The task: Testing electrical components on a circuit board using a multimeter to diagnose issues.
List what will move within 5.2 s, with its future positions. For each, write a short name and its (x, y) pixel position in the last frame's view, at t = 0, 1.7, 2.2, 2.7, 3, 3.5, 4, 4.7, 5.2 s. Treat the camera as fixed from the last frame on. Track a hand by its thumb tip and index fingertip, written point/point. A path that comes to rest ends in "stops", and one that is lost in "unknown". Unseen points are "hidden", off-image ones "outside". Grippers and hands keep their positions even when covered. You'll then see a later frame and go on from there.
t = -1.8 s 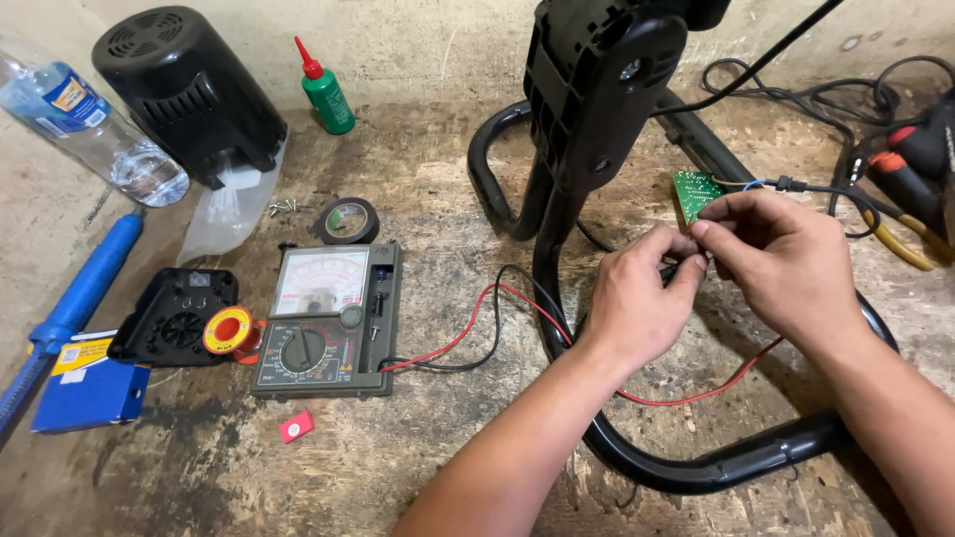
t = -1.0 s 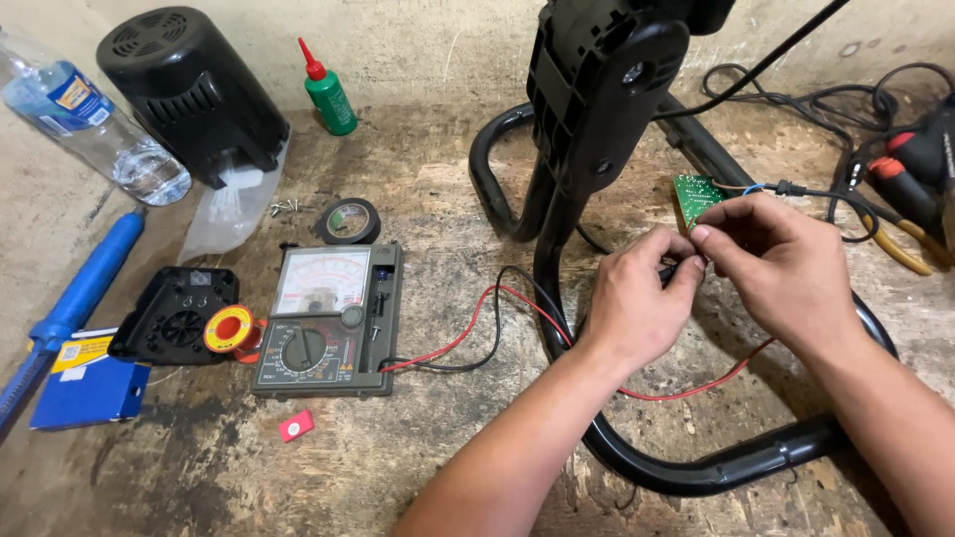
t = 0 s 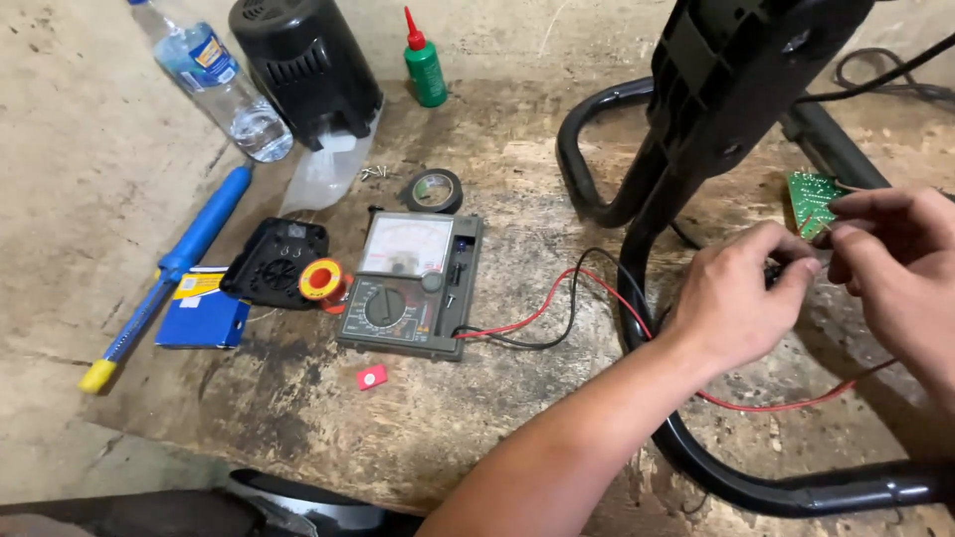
red multimeter probe: (825, 236) hidden hidden hidden hidden hidden hidden (946, 198) hidden
black multimeter probe: (774, 273) (780, 278) (783, 282) (779, 272) (773, 273) (745, 247) stops
left hand: (812, 266)/(806, 262) (806, 278)/(801, 273) (809, 289)/(803, 276) (807, 275)/(797, 270) (804, 276)/(796, 271) (786, 233)/(783, 234) (781, 237)/(790, 227) (789, 239)/(797, 234) (780, 237)/(788, 233)

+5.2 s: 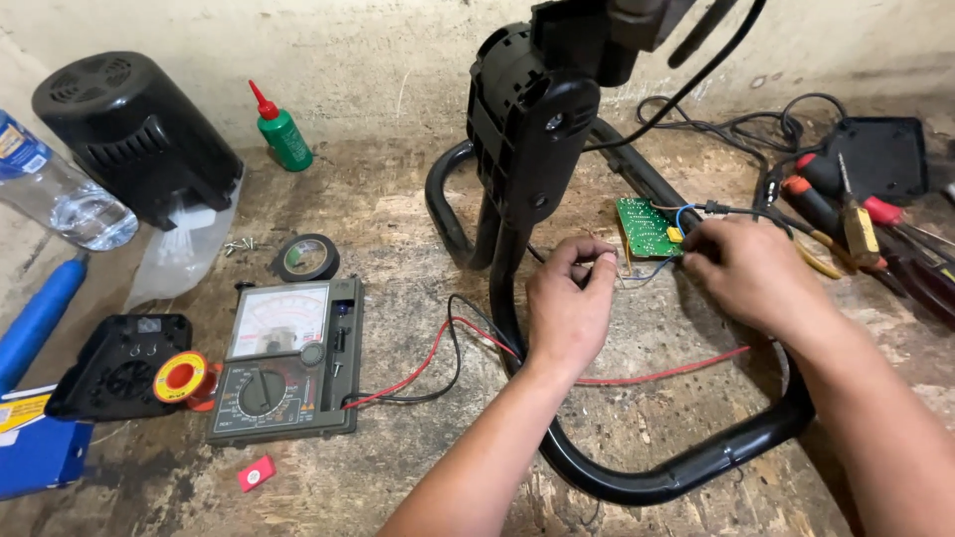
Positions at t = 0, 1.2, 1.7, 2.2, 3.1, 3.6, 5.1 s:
red multimeter probe: hidden hidden hidden hidden (718, 232) (715, 247) (678, 271)
black multimeter probe: (582, 273) (630, 302) (629, 302) (615, 281) (604, 277) (606, 282) (608, 286)
left hand: (607, 259)/(612, 255) (659, 311)/(648, 274) (658, 307)/(645, 275) (633, 280)/(633, 264) (625, 271)/(623, 262) (631, 277)/(628, 264) (633, 281)/(629, 269)

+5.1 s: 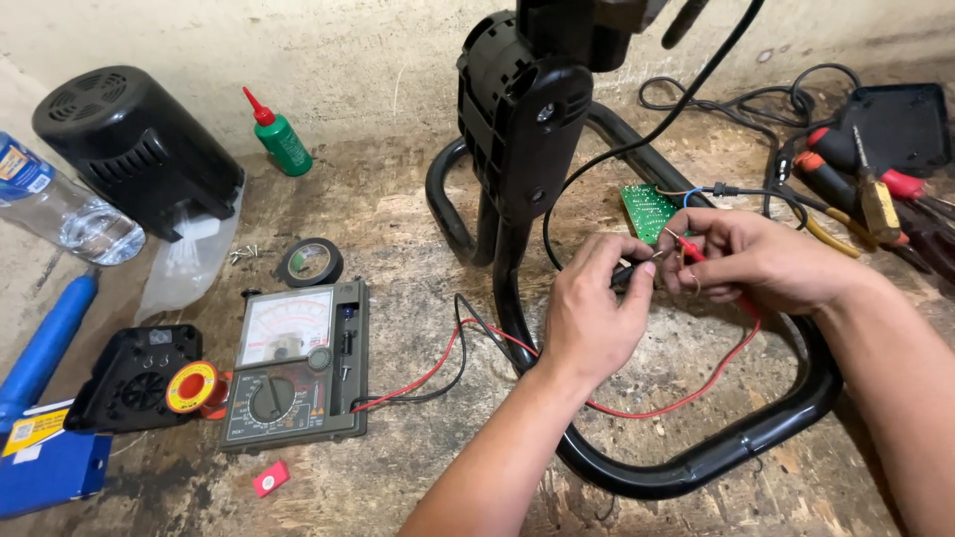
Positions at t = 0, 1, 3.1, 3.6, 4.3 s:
red multimeter probe: (697, 255) (746, 225) hidden (734, 249) (742, 271)
left hand: (650, 268)/(645, 255) (631, 254)/(619, 254) stops
right hand: (680, 286)/(658, 262) (732, 203)/(707, 200) (637, 233)/(650, 235) (709, 215)/(710, 228) (688, 241)/(704, 257)

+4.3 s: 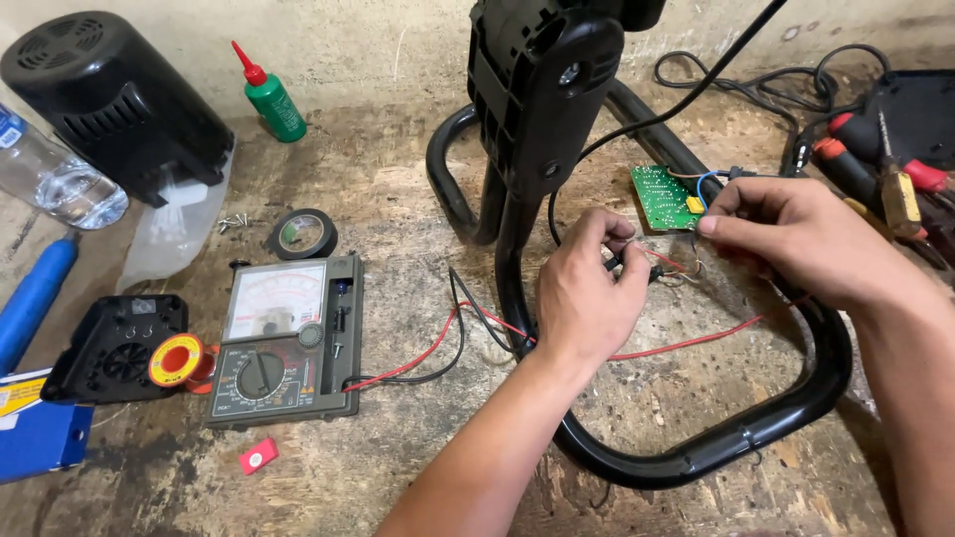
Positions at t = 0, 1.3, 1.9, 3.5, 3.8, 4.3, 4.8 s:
black multimeter probe: (613, 261) (637, 234) (634, 235) hidden hidden hidden hidden
left hand: (633, 243)/(624, 238) (614, 259)/(628, 229) (624, 238)/(635, 232) (623, 252)/(626, 249) (620, 252)/(624, 251) (618, 259)/(625, 246) (613, 258)/(622, 260)
right hand: (696, 226)/(712, 244) (682, 213)/(711, 237) (699, 208)/(710, 216) unknown

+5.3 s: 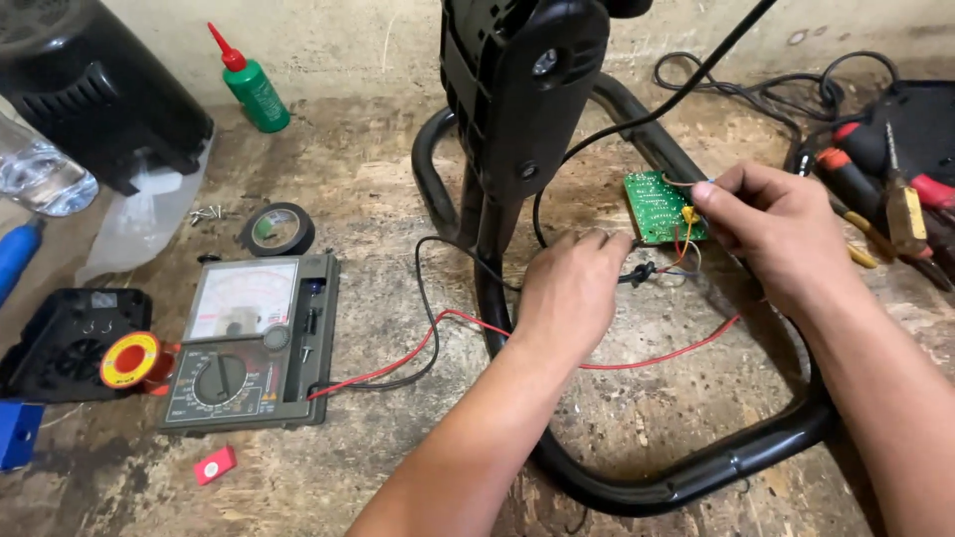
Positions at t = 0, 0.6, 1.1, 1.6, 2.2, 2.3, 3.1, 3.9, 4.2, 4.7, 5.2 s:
red multimeter probe: hidden hidden hidden hidden (758, 214) (767, 209) (759, 151) (741, 160) (741, 156) (808, 148) (775, 175)
left hand: (600, 262)/(620, 246) (599, 261)/(621, 245) (606, 263)/(620, 247) (607, 268)/(621, 243) (606, 265)/(621, 245) (606, 267)/(622, 244) (595, 265)/(622, 242) (631, 276)/(624, 252) (633, 276)/(625, 252) (639, 276)/(628, 248) (631, 270)/(620, 240)
right hand: (693, 189)/(716, 219) (693, 187)/(716, 219) (696, 186)/(724, 218) (701, 182)/(729, 212) (749, 151)/(744, 186) (757, 151)/(744, 178) (752, 156)/(745, 130) (741, 171)/(747, 158) (744, 171)/(744, 157) (809, 151)/(814, 139) (771, 154)/(767, 162)

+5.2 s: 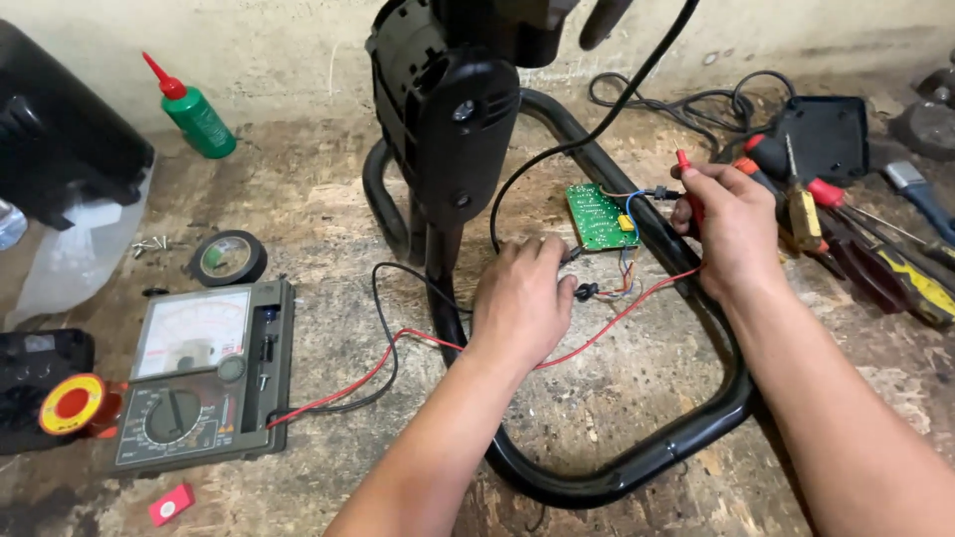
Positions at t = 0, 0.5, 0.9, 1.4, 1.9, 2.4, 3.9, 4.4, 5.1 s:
red multimeter probe: (691, 186) (690, 182) (687, 171) (687, 169) (711, 219) (689, 222) (684, 219) (681, 218) hidden
black multimeter probe: (570, 255) (569, 253) (578, 253) (581, 250) (580, 251) (579, 250) (611, 257) (615, 260) hidden
left hand: (572, 279)/(560, 252) (552, 276)/(558, 252) (578, 288)/(568, 262) (573, 282)/(570, 262) (561, 282)/(568, 249) (565, 275)/(567, 258) (585, 273)/(595, 253) (590, 275)/(600, 257) (603, 280)/(615, 253)
right hand: (686, 168)/(684, 175) (685, 167)/(675, 181) (688, 163)/(668, 172) (695, 176)/(676, 159) (672, 201)/(668, 207) (666, 215)/(658, 231) stops

